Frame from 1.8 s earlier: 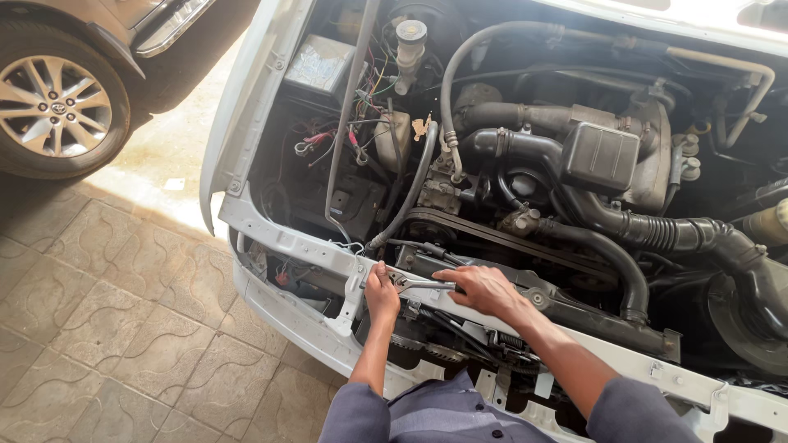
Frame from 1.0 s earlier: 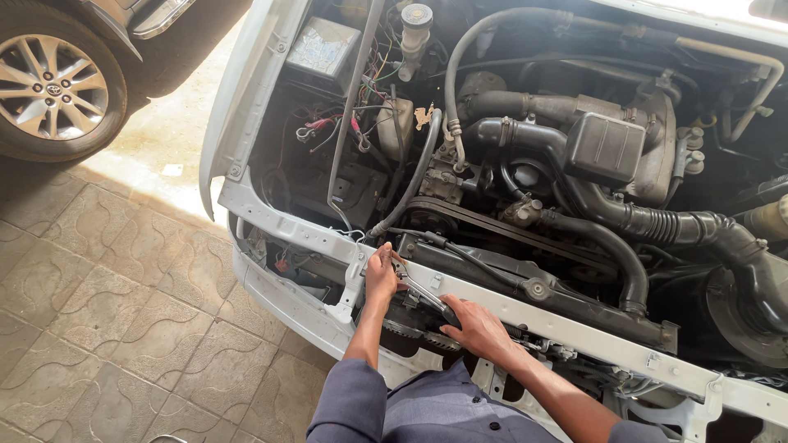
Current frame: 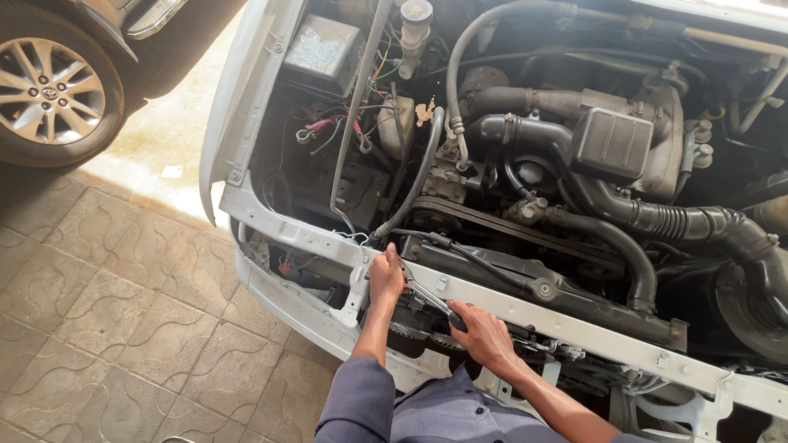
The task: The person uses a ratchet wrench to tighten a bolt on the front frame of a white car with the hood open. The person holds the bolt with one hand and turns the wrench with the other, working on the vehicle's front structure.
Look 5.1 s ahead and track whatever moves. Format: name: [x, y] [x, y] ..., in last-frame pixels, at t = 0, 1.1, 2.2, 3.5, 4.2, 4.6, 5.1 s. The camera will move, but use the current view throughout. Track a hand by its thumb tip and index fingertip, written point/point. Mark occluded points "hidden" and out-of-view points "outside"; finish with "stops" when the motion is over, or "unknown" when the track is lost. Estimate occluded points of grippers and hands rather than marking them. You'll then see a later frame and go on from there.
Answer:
chrome ratchet wrench with black grip: [441, 306] [439, 306] [438, 307] [447, 264] [450, 270] stops
left hand: [391, 242]/[403, 264] [407, 260]/[400, 269] [412, 261]/[403, 268] [402, 253]/[398, 266] [407, 254]/[403, 269] [410, 251]/[404, 267] [414, 255]/[403, 255]
right hand: [450, 326]/[450, 305] [447, 326]/[446, 303] [447, 327]/[446, 303] [468, 268]/[461, 263] [463, 286]/[466, 274] [472, 287]/[472, 280] [474, 288]/[468, 277]

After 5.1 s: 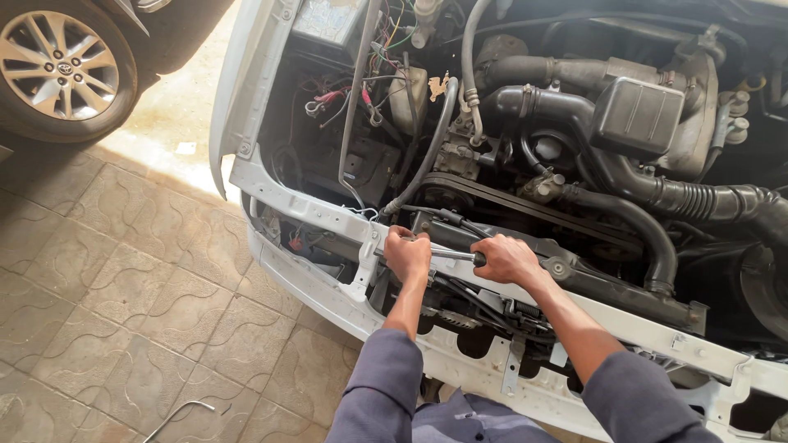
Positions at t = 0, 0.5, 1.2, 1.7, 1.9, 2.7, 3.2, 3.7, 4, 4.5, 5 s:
chrome ratchet wrench with black grip: [461, 255] [460, 256] [459, 263] [460, 262] [461, 258] [459, 250] [461, 250] [460, 257] [457, 271] [437, 291] [454, 273]
left hand: [421, 236]/[410, 236] [415, 235]/[406, 232] [413, 235]/[408, 235] [412, 235]/[407, 233] [412, 236]/[405, 233] [427, 247]/[411, 234] [423, 240]/[417, 227] [415, 230]/[416, 227] [412, 216]/[422, 236] [419, 223]/[420, 240] [404, 223]/[417, 239]
right hand: [482, 271]/[477, 260] [478, 272]/[475, 255] [471, 279]/[474, 264] [474, 277]/[472, 260] [476, 271]/[472, 256] [484, 264]/[477, 253] [482, 265]/[474, 250] [478, 272]/[472, 253] [467, 286]/[467, 263] [437, 311]/[446, 301] [465, 287]/[460, 265]

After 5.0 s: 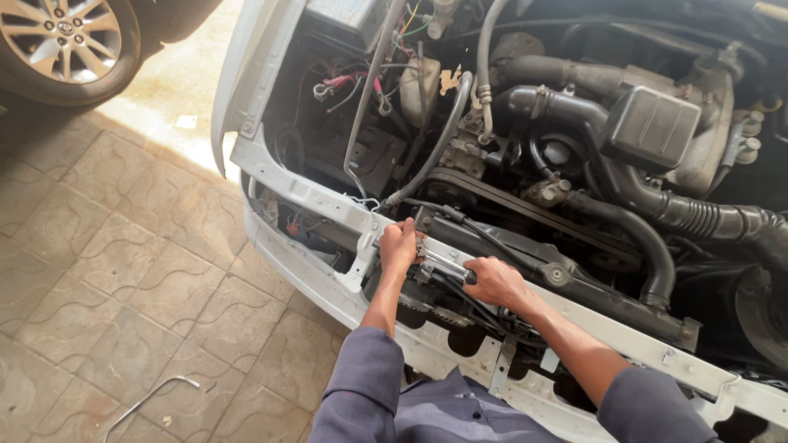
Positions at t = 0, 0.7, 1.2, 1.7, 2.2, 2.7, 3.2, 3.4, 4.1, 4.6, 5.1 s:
chrome ratchet wrench with black grip: [458, 271] [458, 267] [458, 267] [466, 265] [464, 266] [465, 264] [462, 264] [460, 261] [447, 285] [409, 296] [437, 295]
left hand: [410, 217]/[423, 233] [408, 216]/[424, 235] [411, 217]/[426, 234] [412, 214]/[427, 232] [409, 216]/[422, 231] [410, 215]/[422, 230] [406, 215]/[419, 231] [405, 216]/[419, 232] [422, 215]/[428, 235] [435, 224]/[429, 228] [420, 218]/[424, 238]
right hand: [468, 286]/[464, 263] [474, 284]/[470, 278] [472, 284]/[463, 261] [483, 273]/[484, 265] [468, 274]/[487, 273] [467, 272]/[487, 271] [478, 282]/[480, 270] [476, 279]/[480, 270] [442, 305]/[458, 295] [387, 317]/[391, 320] [441, 324]/[440, 320]

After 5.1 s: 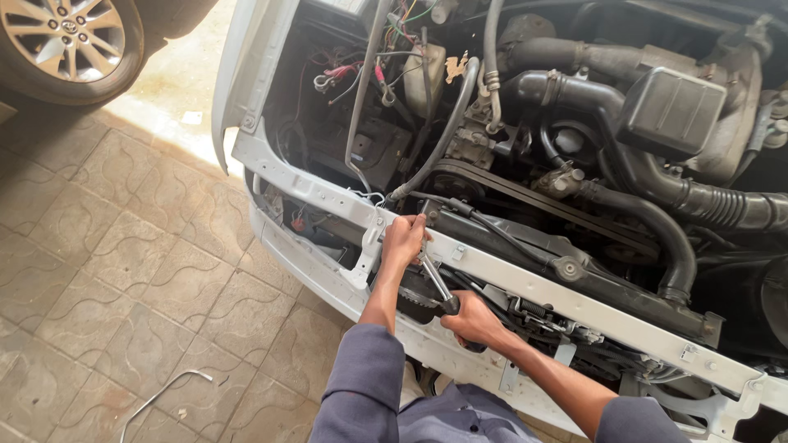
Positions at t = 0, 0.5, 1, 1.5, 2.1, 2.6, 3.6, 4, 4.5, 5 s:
chrome ratchet wrench with black grip: [442, 290] [448, 289] [458, 270] [456, 279] [442, 284] [447, 287] [455, 282] [475, 242] [435, 291] [480, 235]
left hand: [424, 212]/[428, 232] [422, 211]/[431, 235] [381, 234]/[396, 247] [416, 209]/[428, 231] [409, 208]/[420, 229] [413, 210]/[420, 231] [424, 206]/[426, 219] [405, 207]/[423, 227] [434, 205]/[432, 213] [408, 210]/[426, 226]
right hand: [447, 321]/[446, 316] [456, 321]/[453, 316] [472, 283]/[474, 270] [460, 303]/[470, 291] [445, 312]/[457, 303] [451, 314]/[456, 296] [464, 310]/[464, 305] [495, 262]/[497, 251] [419, 314]/[424, 321] [503, 252]/[501, 235]

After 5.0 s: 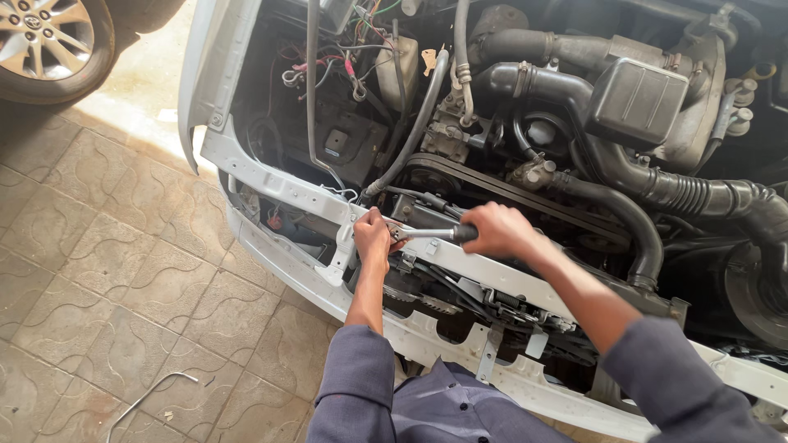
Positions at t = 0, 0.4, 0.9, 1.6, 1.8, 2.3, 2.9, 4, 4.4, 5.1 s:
chrome ratchet wrench with black grip: [447, 234] [431, 270] [430, 267] [440, 262] [401, 292] [446, 257] [428, 274] [445, 235] [411, 290] [449, 232]
left hand: [375, 209]/[393, 225] [378, 203]/[394, 220] [377, 201]/[391, 219] [390, 210]/[389, 226] [391, 209]/[386, 219] [386, 206]/[387, 229] [384, 198]/[390, 225] [387, 198]/[390, 223] [394, 205]/[393, 220] [384, 198]/[387, 227]
right hand: [469, 250]/[468, 233] [429, 300]/[441, 288] [434, 294]/[442, 278] [453, 285]/[459, 264] [396, 326]/[408, 316] [453, 282]/[465, 257] [429, 305]/[441, 296] [472, 256]/[474, 242] [406, 320]/[427, 313] [480, 252]/[479, 223]

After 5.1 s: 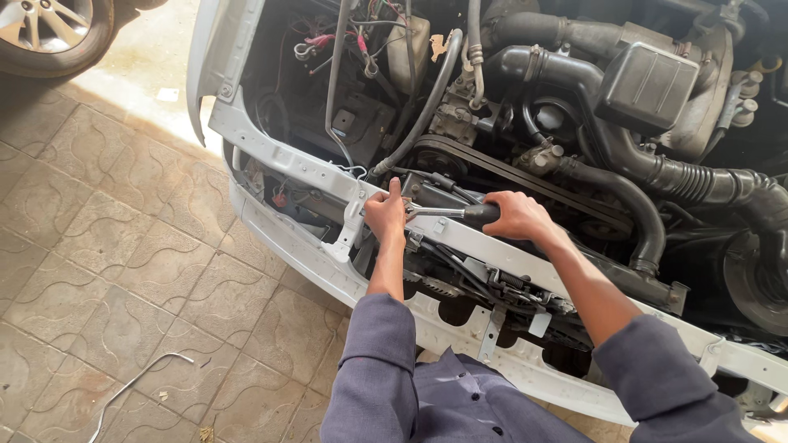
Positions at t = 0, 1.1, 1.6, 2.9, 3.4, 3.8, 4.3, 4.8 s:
chrome ratchet wrench with black grip: [459, 213] [457, 218] [458, 226] [421, 266] [448, 250] [460, 207] [410, 273] [460, 194]
left hand: [396, 178]/[398, 207] [408, 208]/[402, 193] [396, 190]/[407, 198] [400, 186]/[401, 198] [398, 187]/[404, 202] [389, 186]/[406, 199] [405, 187]/[405, 203] [392, 185]/[401, 201]
right hand: [489, 233]/[488, 206] [491, 242]/[488, 222] [482, 250]/[484, 229] [425, 311]/[440, 296] [457, 278]/[473, 260] [484, 218]/[489, 200] [403, 313]/[423, 300] [491, 207]/[486, 171]

